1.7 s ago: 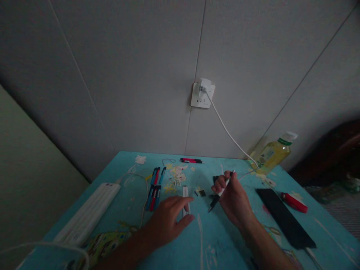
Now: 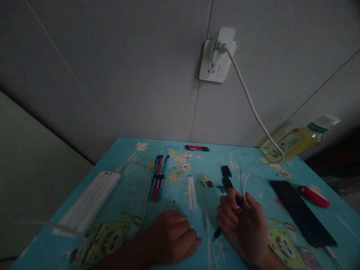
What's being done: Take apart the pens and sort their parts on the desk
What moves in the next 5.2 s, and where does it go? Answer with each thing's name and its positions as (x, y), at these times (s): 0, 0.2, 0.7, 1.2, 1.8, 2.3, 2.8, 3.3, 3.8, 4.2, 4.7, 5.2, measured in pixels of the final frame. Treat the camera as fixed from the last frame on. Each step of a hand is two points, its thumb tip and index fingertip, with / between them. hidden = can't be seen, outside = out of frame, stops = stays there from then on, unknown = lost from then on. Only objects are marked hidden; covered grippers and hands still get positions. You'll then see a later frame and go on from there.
white pen with black grip: (229, 218) (221, 211) hidden hidden (196, 152) stops
blue pen barrel: (160, 189) (160, 189) (160, 189) (160, 189) (160, 189) (160, 189) (160, 189) (163, 184) (166, 180) (168, 183) (179, 187) (179, 194)
left hand: (198, 238)/(187, 243) (199, 239)/(187, 243) (200, 250)/(189, 249) (195, 249)/(185, 248) (197, 249)/(189, 248) (196, 247)/(189, 248) (198, 251)/(187, 250) (164, 186)/(164, 183) (167, 189)/(169, 180) (166, 189)/(167, 179) (172, 191)/(178, 184) (179, 197)/(184, 188)
right hand: (245, 193)/(237, 210) (240, 194)/(222, 188) (194, 152)/(190, 149) (191, 153)/(188, 149) (203, 153)/(202, 152) (204, 152)/(202, 151) (198, 207)/(191, 204) (200, 210)/(193, 208) (200, 213)/(192, 210) (203, 204)/(197, 197) (204, 197)/(198, 188) (188, 174)/(187, 176)

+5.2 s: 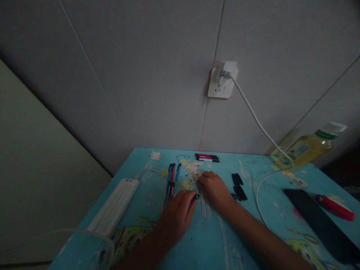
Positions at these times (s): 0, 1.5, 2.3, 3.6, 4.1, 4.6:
blue pen barrel: (195, 199) (202, 211) (207, 211) (198, 203) stops
white ink refill: (209, 208) (209, 208) (209, 208) (209, 195) stops
left hand: (194, 203)/(198, 193) (200, 214)/(209, 210) (203, 214)/(210, 208) (198, 208)/(203, 198) (198, 209)/(204, 199) (198, 210)/(204, 195)
right hand: (200, 181)/(199, 183) (220, 215)/(215, 209) (221, 219)/(211, 207) (215, 210)/(213, 210) (216, 209)/(213, 207) (219, 208)/(216, 206)

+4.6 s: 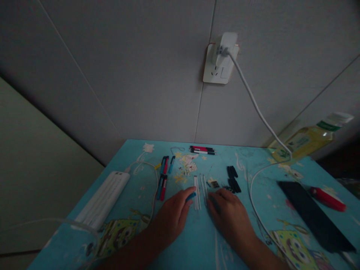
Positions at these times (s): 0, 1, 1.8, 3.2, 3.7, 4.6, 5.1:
blue pen barrel: (190, 197) hidden hidden hidden hidden (197, 211) hidden
white ink refill: (206, 187) (206, 186) (209, 196) (200, 208) (200, 209) stops
left hand: (190, 203)/(196, 189) (194, 212)/(201, 207) (198, 218)/(197, 218) (196, 212)/(195, 211) (196, 212)/(194, 213) (196, 215)/(199, 206) (195, 213)/(196, 213)
right hand: (212, 201)/(209, 199) (215, 194)/(214, 198) (209, 203)/(204, 201) (206, 208)/(204, 210) (207, 208)/(205, 214) (204, 209)/(202, 215) (204, 206)/(205, 221)

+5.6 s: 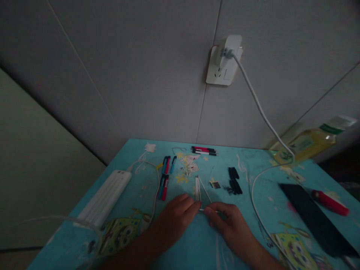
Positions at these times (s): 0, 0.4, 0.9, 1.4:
white ink refill: (204, 210) (202, 210) (203, 206) (205, 202)
left hand: (196, 213)/(200, 210) (197, 211)/(199, 208) (196, 214)/(198, 214) (194, 209)/(201, 202)
right hand: (206, 207)/(207, 222) (204, 207)/(207, 223) (203, 212)/(202, 219) (215, 201)/(208, 198)

